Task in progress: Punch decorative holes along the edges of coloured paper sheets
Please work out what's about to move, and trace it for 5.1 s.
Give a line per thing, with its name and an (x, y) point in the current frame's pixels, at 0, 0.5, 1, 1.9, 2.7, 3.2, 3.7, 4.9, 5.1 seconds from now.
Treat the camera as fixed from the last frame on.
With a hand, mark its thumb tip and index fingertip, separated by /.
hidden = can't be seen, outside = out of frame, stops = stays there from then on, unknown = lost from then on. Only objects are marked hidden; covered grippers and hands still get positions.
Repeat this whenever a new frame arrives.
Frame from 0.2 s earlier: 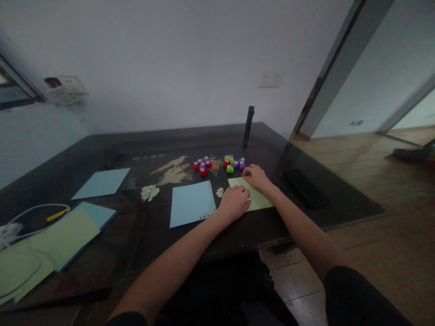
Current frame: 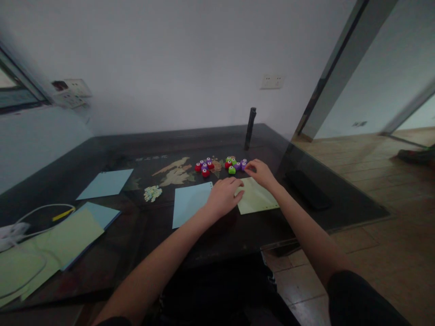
light blue paper sheet with punched edges: (191, 202) (191, 202) (195, 205) (196, 196) (199, 171) (199, 171) (203, 165) (235, 154) (238, 152)
left hand: (241, 192)/(241, 187) (191, 189)/(191, 183) (196, 198)/(194, 186) (187, 183)/(184, 174) (188, 180)/(188, 182) (188, 180)/(188, 182) (184, 174)/(188, 179) (208, 174)/(206, 169) (207, 175)/(208, 167)
right hand: (245, 171)/(244, 171) (207, 189)/(205, 181) (205, 197)/(205, 184) unknown

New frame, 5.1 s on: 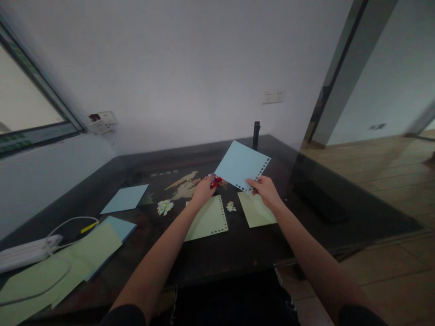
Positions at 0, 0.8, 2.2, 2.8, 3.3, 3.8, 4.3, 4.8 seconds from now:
light blue paper sheet with punched edges: (242, 166) (240, 166) (234, 166) (233, 172) (230, 168) (230, 170) stops
small red craft punch: (214, 184) (222, 192) (225, 193) stops
left hand: (215, 188)/(216, 180) (228, 194)/(224, 191) (230, 194)/(225, 193) stops
right hand: (245, 181)/(247, 181) (241, 186)/(243, 183) (237, 187)/(240, 186) (235, 188)/(239, 189) (236, 187)/(236, 186) stops

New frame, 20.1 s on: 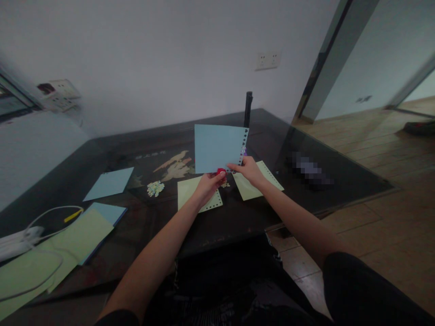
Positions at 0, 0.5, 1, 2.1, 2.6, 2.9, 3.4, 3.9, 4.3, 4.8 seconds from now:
light blue paper sheet with punched edges: (220, 148) (224, 146) (226, 143) (255, 126) (258, 124) (257, 124) (237, 139) (224, 149) (225, 146) (224, 146)
small red craft punch: (222, 172) (222, 171) (221, 170) (224, 171) (223, 159) (228, 156) (222, 163) (214, 170) (218, 172) (217, 174)
left hand: (226, 174)/(224, 171) (226, 173)/(223, 168) (225, 173)/(220, 170) (227, 171)/(226, 167) (229, 161)/(228, 161) (234, 158)/(234, 158) (226, 164)/(226, 161) (222, 170)/(221, 169) (225, 170)/(223, 169) (222, 168)/(219, 170)
right hand: (227, 166)/(229, 166) (227, 165)/(229, 165) (227, 164)/(228, 163) (249, 145)/(248, 146) (250, 144)/(249, 145) (250, 145)/(249, 145) (236, 156)/(237, 156) (228, 166)/(228, 161) stops

